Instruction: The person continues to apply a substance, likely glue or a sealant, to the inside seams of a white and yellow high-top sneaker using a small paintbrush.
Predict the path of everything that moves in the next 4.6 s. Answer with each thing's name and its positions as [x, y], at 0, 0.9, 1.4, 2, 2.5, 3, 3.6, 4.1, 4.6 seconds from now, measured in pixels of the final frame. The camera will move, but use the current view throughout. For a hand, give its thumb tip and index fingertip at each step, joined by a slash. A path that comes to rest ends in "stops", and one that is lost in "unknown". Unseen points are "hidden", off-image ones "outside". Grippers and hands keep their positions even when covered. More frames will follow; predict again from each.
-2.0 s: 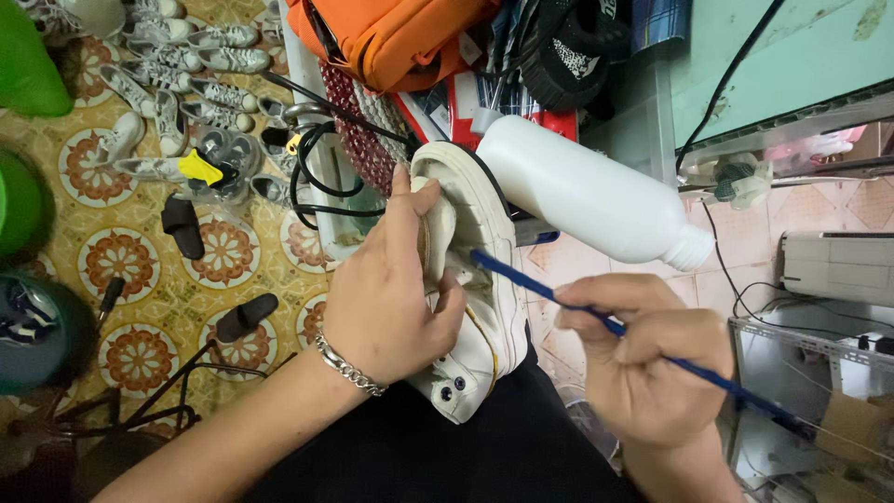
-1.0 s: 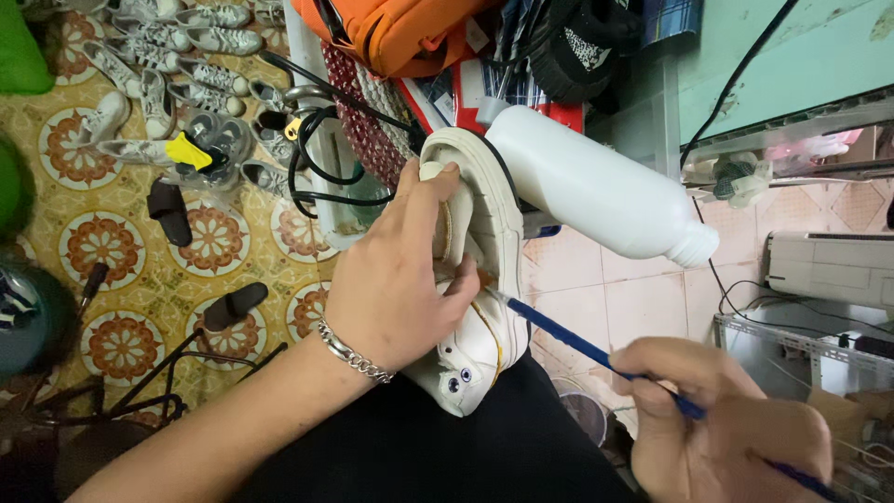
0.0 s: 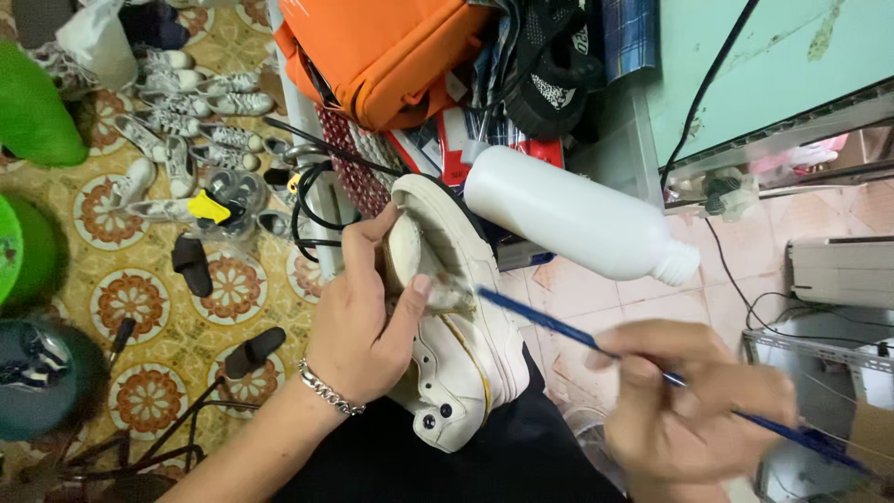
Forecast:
white and yellow high-top sneaker: [454, 314] [441, 315] [442, 312] [430, 308] [433, 307] [436, 309] stops
blue-handled paintbrush: [643, 366] [567, 341] [551, 343] [627, 351] [633, 314] [602, 328] [566, 363] [611, 360] [803, 306]
left hand: [423, 281]/[390, 217] [377, 251]/[377, 217] [380, 253]/[375, 218] [372, 252]/[360, 219] [380, 251]/[362, 215] [391, 259]/[370, 217] [379, 262]/[368, 221] [376, 272]/[368, 222] [387, 264]/[369, 220]
right hand: [631, 354]/[696, 390] [577, 350]/[617, 386] [572, 348]/[609, 375] [787, 391]/[780, 366] [697, 313]/[720, 344] [644, 343]/[684, 370] [562, 360]/[615, 427] [637, 360]/[719, 336] outside

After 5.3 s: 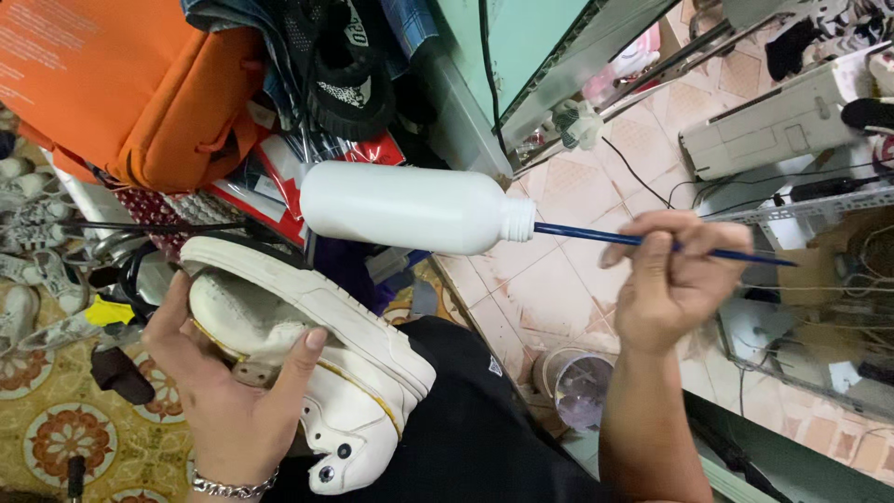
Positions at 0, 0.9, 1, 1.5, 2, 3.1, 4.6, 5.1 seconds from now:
white and yellow high-top sneaker: [314, 361] [317, 347] [315, 347] [302, 353] [297, 358] [317, 366] [302, 362] [298, 362]
blue-handled paintbrush: [629, 240] [568, 210] [569, 206] [636, 215] [685, 230] [547, 223] [687, 234] [657, 240]
left hand: [311, 334]/[184, 284] [315, 320]/[213, 261] [291, 316]/[215, 264] [227, 300]/[210, 291] [209, 302]/[162, 276] [220, 334]/[206, 303] [213, 308]/[225, 248] [208, 305]/[227, 244]
right hand: [663, 230]/[695, 249] [577, 201]/[606, 204] [583, 196]/[607, 199] [691, 200]/[711, 209] [752, 229]/[768, 236] [576, 214]/[588, 222] [787, 241]/[793, 247] [742, 244]/[747, 245]

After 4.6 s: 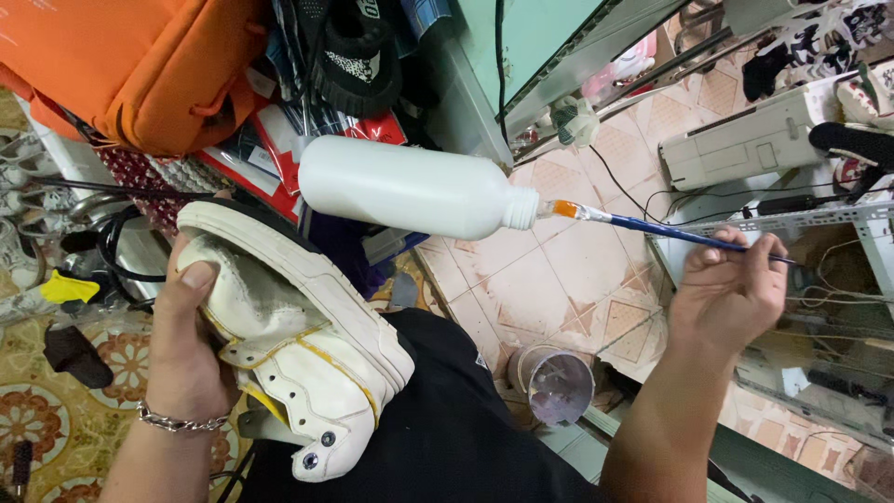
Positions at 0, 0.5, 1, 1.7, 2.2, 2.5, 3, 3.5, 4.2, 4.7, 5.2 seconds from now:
white and yellow high-top sneaker: [293, 338] [290, 337] [291, 333] [324, 327] [320, 336] [320, 335] [322, 330] [319, 329] [314, 331] stops
blue-handled paintbrush: [675, 233] [645, 237] [683, 238] [551, 215] [451, 258] [431, 278] [418, 288] [420, 282] [448, 217] [406, 200] [456, 235]
left hand: [204, 275]/[217, 216] [199, 271]/[219, 211] [201, 268]/[212, 215] [284, 279]/[244, 211] [278, 284]/[245, 217] [278, 283]/[256, 220] [275, 278]/[254, 220] [270, 276]/[254, 222] [268, 279]/[247, 223] stops
right hand: [767, 244]/[772, 249] [725, 245]/[730, 246] [769, 261]/[769, 266] [630, 209]/[655, 221] [556, 267]/[542, 279] [479, 275]/[517, 319] [463, 296]/[495, 337] [470, 302]/[527, 310] [501, 180]/[533, 211] [439, 159]/[488, 186] [506, 215]/[534, 250]

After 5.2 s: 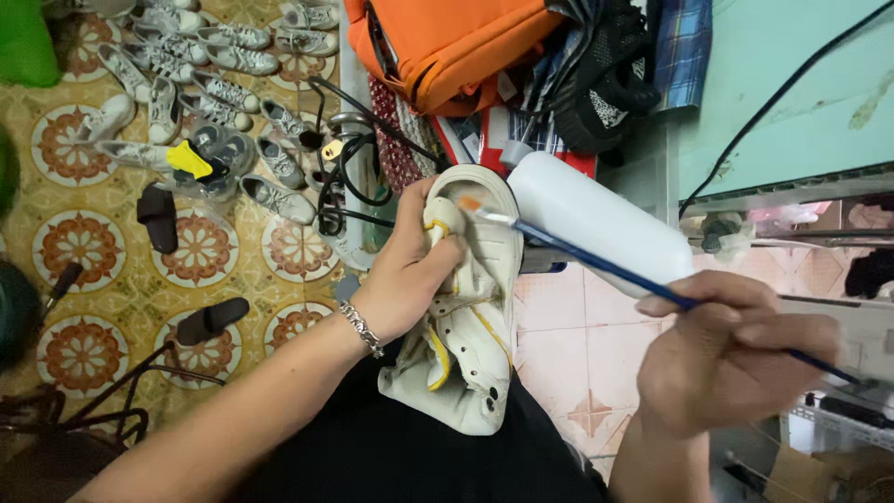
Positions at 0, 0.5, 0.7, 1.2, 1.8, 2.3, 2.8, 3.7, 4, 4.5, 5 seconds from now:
white and yellow high-top sneaker: [458, 302] [462, 300] [461, 298] [458, 299] [479, 295] [485, 293] [484, 292] [485, 289] [486, 288] [485, 287] [455, 276]
blue-handled paintbrush: [661, 291] [641, 321] [648, 338] [653, 348] [603, 347] [583, 353] [580, 348] [571, 358] [577, 362] [588, 379] [850, 411]
left hand: [454, 242]/[450, 192] [451, 240]/[448, 195] [449, 242]/[447, 194] [448, 244]/[445, 196] [470, 240]/[448, 198] [476, 231]/[448, 196] [475, 231]/[447, 195] [476, 226]/[452, 194] [475, 226]/[453, 197] [474, 225]/[451, 195] [452, 195]/[425, 191]
right hand: [722, 296]/[747, 338] [691, 335]/[717, 364] [696, 360]/[726, 385] [739, 388]/[742, 413] [634, 404]/[655, 450] [604, 410]/[629, 447] [593, 407]/[614, 449] [581, 404]/[605, 456] [584, 410]/[599, 457] [608, 421]/[641, 475] outside

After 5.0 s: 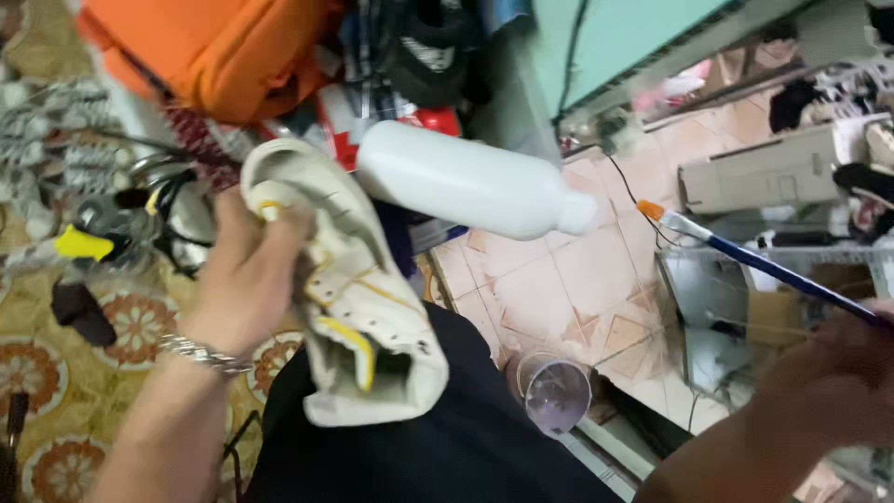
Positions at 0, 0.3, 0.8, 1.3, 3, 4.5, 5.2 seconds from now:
white and yellow high-top sneaker: [346, 286] [347, 291] [360, 294] [368, 293] [354, 309] [342, 309] [339, 309]
blue-handled paintbrush: [768, 268] [749, 284] [612, 225] [609, 211] hidden [553, 298] [542, 269]
left hand: [300, 207]/[280, 209] [301, 201]/[284, 211] [309, 209]/[294, 216] [309, 211]/[285, 203] [334, 245]/[275, 204] [332, 246]/[308, 229] [342, 250]/[302, 227]
right hand: outside/[872, 331] [833, 286]/[858, 311] [630, 225]/[659, 241] [633, 200]/[664, 213] unknown

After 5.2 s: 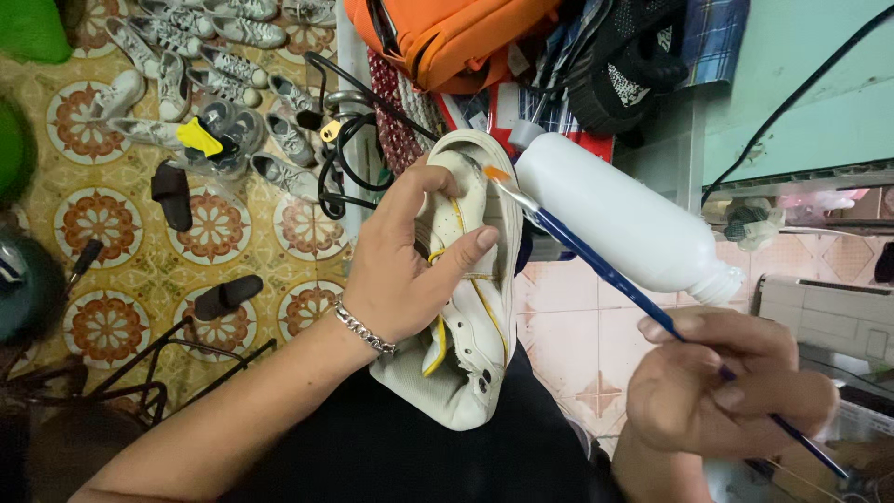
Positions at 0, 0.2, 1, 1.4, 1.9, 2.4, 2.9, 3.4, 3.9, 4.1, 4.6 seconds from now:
blue-handled paintbrush: [664, 321] [641, 302] [683, 324] [663, 324] [673, 337] [653, 329] [627, 354] [646, 359] [642, 340] [656, 343] [677, 350]
left hand: [487, 232]/[456, 198] [484, 229]/[458, 200] [484, 230]/[459, 199] [482, 230]/[460, 197] [481, 232]/[459, 200] [480, 230]/[457, 201] [480, 229]/[456, 197] [471, 218]/[453, 192] [464, 216]/[448, 188] [460, 216]/[443, 184] [460, 214]/[444, 181]
right hand: [705, 330]/[734, 383] [680, 324]/[713, 365] [711, 336]/[753, 377] [686, 343]/[727, 385] [686, 352]/[726, 392] [683, 356]/[710, 395] [643, 357]/[679, 402] [665, 362]/[704, 406] [683, 349]/[716, 394] [689, 343]/[727, 387] [716, 348]/[748, 399]

